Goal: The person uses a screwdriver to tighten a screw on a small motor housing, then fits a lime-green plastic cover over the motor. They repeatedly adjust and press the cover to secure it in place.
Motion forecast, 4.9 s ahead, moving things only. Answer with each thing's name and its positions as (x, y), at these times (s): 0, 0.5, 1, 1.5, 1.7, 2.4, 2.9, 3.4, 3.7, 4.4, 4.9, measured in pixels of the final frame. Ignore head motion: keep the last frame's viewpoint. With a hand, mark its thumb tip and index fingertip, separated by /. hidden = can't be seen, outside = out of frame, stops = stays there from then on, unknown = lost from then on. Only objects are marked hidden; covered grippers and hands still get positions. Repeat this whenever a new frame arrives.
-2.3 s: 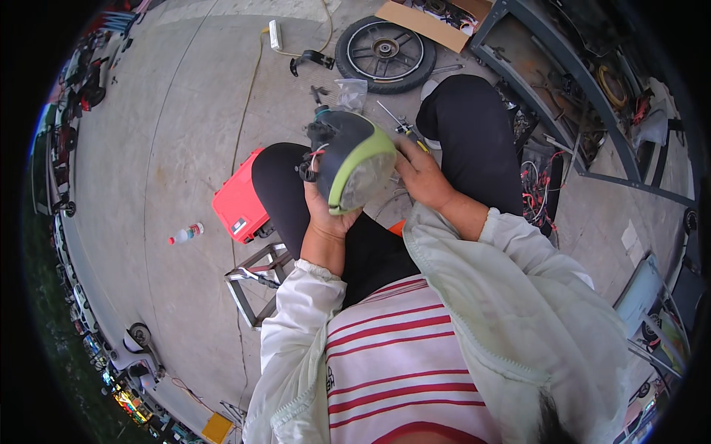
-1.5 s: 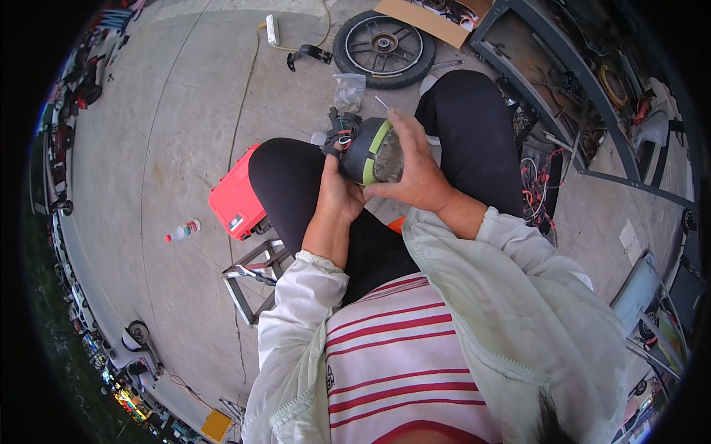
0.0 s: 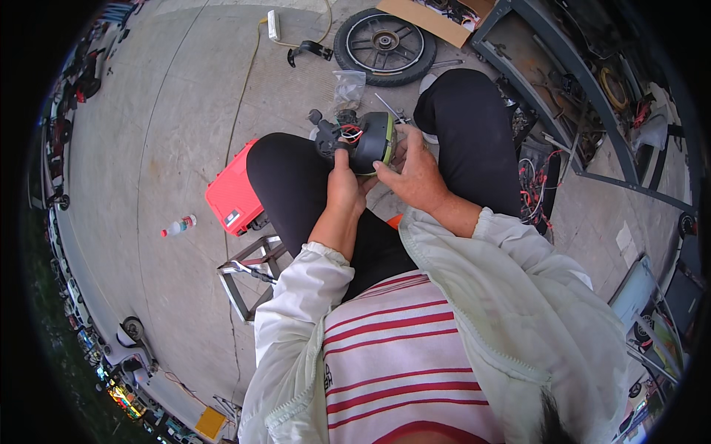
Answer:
dark gray motor housing with wires: (362, 142) (362, 138) (362, 135) (372, 129) (376, 131) (388, 148) (386, 155) (388, 155) (389, 139) (398, 123) (386, 118)
lime-green plastic cover: (389, 141) (392, 138) (394, 133) (387, 127) (391, 129) (363, 141) (359, 141) (382, 155) (387, 148) (396, 145) (363, 150)
left hand: (341, 140)/(364, 144) (340, 139)/(361, 139) (341, 135)/(361, 137) (344, 129)/(383, 128) (346, 131)/(390, 131) (343, 141)/(392, 153) (346, 127)/(390, 159) (357, 128)/(376, 158) (353, 127)/(367, 150) (386, 164)/(371, 135) (380, 168)/(378, 154)
right hand: (379, 166)/(400, 128) (384, 166)/(399, 128) (385, 165)/(396, 134) (376, 177)/(417, 90) (382, 176)/(420, 85) (396, 190)/(397, 94) (394, 182)/(397, 116) (399, 190)/(399, 127) (396, 180)/(404, 121) (395, 165)/(415, 112) (387, 170)/(410, 117)

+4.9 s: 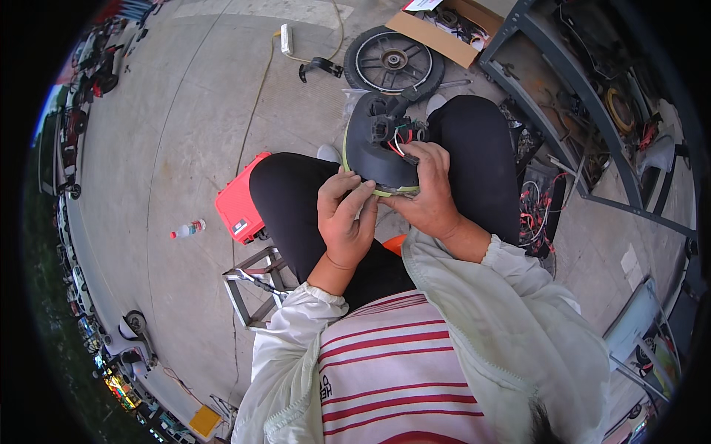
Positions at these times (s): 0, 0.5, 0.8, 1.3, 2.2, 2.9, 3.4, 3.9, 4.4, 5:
dark gray motor housing with wires: (381, 147) (381, 146) (385, 143) (374, 157) (375, 155) (375, 153) (377, 168) (375, 183) (375, 168) (377, 159)
lime-green plastic cover: (358, 178) (356, 174) (361, 171) (357, 184) (356, 176) (353, 176) (350, 189) (348, 199) (349, 184) (351, 174)
left hand: (374, 194)/(371, 183) (381, 197)/(384, 183) (355, 184)/(334, 157) (350, 171)/(361, 152) (362, 166)/(369, 149) (362, 185)/(357, 146) (356, 200)/(353, 156) (360, 214)/(357, 173) (364, 199)/(355, 166) (370, 183)/(358, 156)
right hand: (381, 196)/(404, 146) (383, 196)/(405, 147) (389, 203)/(411, 145) (385, 213)/(390, 155) (383, 195)/(388, 153) (388, 191)/(387, 155) (387, 170)/(392, 153) (379, 191)/(373, 181) (379, 177)/(368, 182) (374, 164)/(367, 175)

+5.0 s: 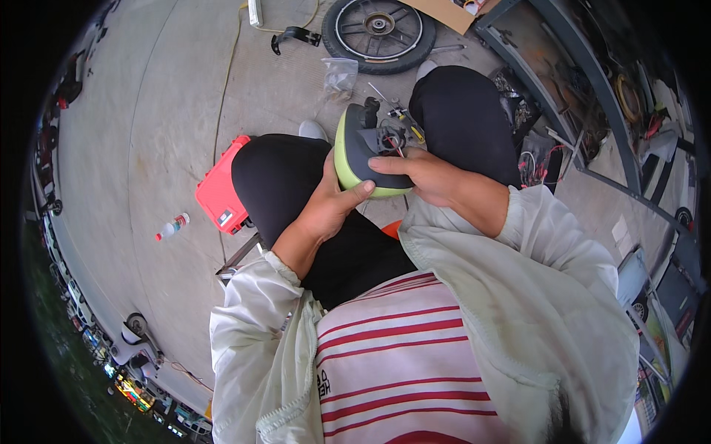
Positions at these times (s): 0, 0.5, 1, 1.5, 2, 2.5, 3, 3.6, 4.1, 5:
dark gray motor housing with wires: (374, 148) (374, 146) (369, 159) (373, 165) (340, 141) (350, 132) (357, 144) (359, 140) (352, 162) (327, 155)
lime-green plastic cover: (345, 166) (356, 161) (368, 148) (379, 148) (337, 173) (357, 160) (357, 155) (362, 181) (388, 152) (352, 130)
left hand: (370, 179)/(351, 142) (372, 161)/(341, 136) (347, 136)/(353, 128) (394, 192)/(347, 129) (305, 149)/(301, 130) (293, 141)/(344, 129) (297, 139)/(354, 136) (316, 153)/(332, 131) (314, 149)/(330, 134) (302, 159)/(305, 138)
right hand: (374, 158)/(363, 164) (378, 139)/(364, 157) (386, 163)/(382, 175) (388, 157)/(389, 181) (417, 147)/(411, 135) (393, 167)/(400, 114) (401, 167)/(397, 121) (398, 157)/(404, 107) (393, 214)/(393, 152) (402, 211)/(394, 165)

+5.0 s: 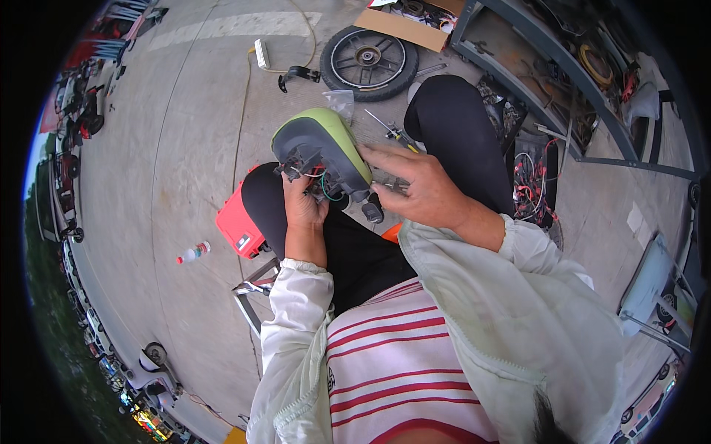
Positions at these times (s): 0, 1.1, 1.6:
dark gray motor housing with wires: (322, 161) (343, 180) (369, 188)
lime-green plastic cover: (336, 131) (347, 117) (360, 112)
left hand: (301, 164)/(304, 148) (321, 179)/(317, 153) (355, 196)/(338, 138)
right hand: (377, 186)/(363, 146) (401, 167)/(388, 144) (406, 157)/(372, 159)

